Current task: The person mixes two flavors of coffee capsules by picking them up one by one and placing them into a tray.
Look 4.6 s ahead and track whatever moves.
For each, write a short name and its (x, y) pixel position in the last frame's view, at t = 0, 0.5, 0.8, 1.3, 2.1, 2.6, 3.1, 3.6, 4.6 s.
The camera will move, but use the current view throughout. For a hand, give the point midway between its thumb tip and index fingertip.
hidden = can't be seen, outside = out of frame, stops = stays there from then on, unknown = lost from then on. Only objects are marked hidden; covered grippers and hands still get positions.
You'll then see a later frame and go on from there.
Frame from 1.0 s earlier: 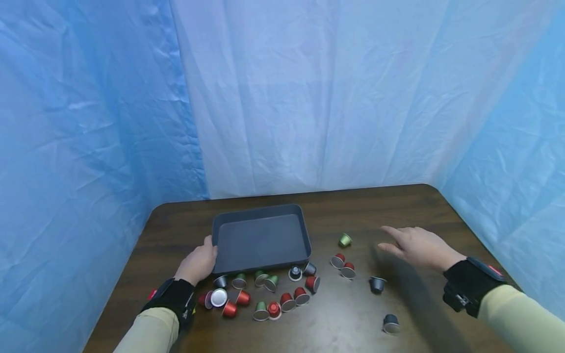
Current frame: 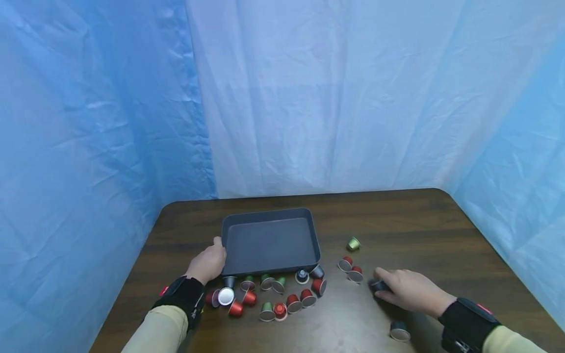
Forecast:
dark blue coffee capsule: (378, 286) (377, 279) (375, 266) (365, 250) (331, 241) (309, 251) (311, 256) stops
right hand: (372, 290) (370, 280) (368, 267) (359, 251) (327, 245) (305, 252) (306, 258) (306, 259) (307, 254)

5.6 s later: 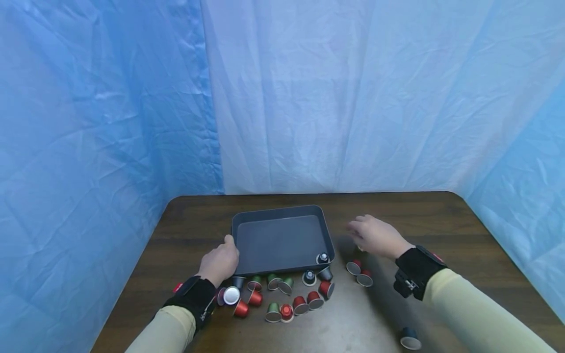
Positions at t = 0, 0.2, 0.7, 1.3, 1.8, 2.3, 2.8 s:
light green coffee capsule: (361, 248) (361, 248) (361, 248) (359, 247) (355, 237) (347, 232) (334, 231)
right hand: (346, 234) (353, 239) (354, 248) (355, 249) (349, 237) (341, 234) (329, 233)

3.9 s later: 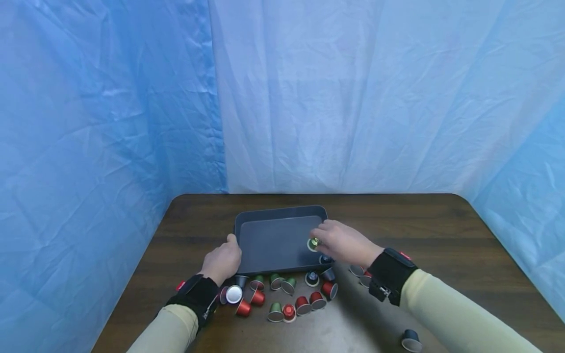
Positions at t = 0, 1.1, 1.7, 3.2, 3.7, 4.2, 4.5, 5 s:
light green coffee capsule: (314, 243) (312, 259) stops
right hand: (310, 246) (307, 260) (308, 262) (340, 246) (346, 256) (346, 264) (345, 265) (344, 268)

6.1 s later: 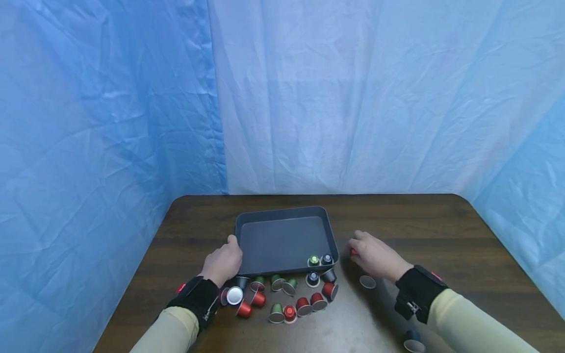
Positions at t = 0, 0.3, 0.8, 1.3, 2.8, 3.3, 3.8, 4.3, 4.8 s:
red coffee capsule: (354, 252) (353, 246) (347, 240) (336, 241) (301, 254) (299, 260) stops
right hand: (347, 256) (345, 250) (338, 245) (326, 245) (297, 255) (294, 261) (293, 263) (295, 260) (302, 253)

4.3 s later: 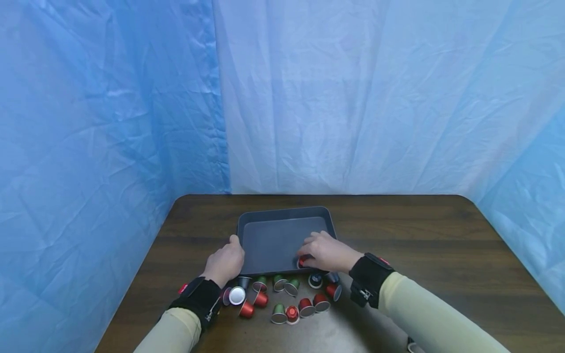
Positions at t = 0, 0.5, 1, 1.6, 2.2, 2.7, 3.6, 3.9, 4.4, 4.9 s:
red coffee capsule: (371, 282) (371, 282) (371, 282) (371, 282) (371, 282) (372, 274) (368, 253) (365, 248) (356, 242) (351, 242)
right hand: (298, 261) (305, 254) (335, 255) (354, 262) (358, 269) (359, 276) (358, 255) (355, 250) (346, 245) (341, 244)

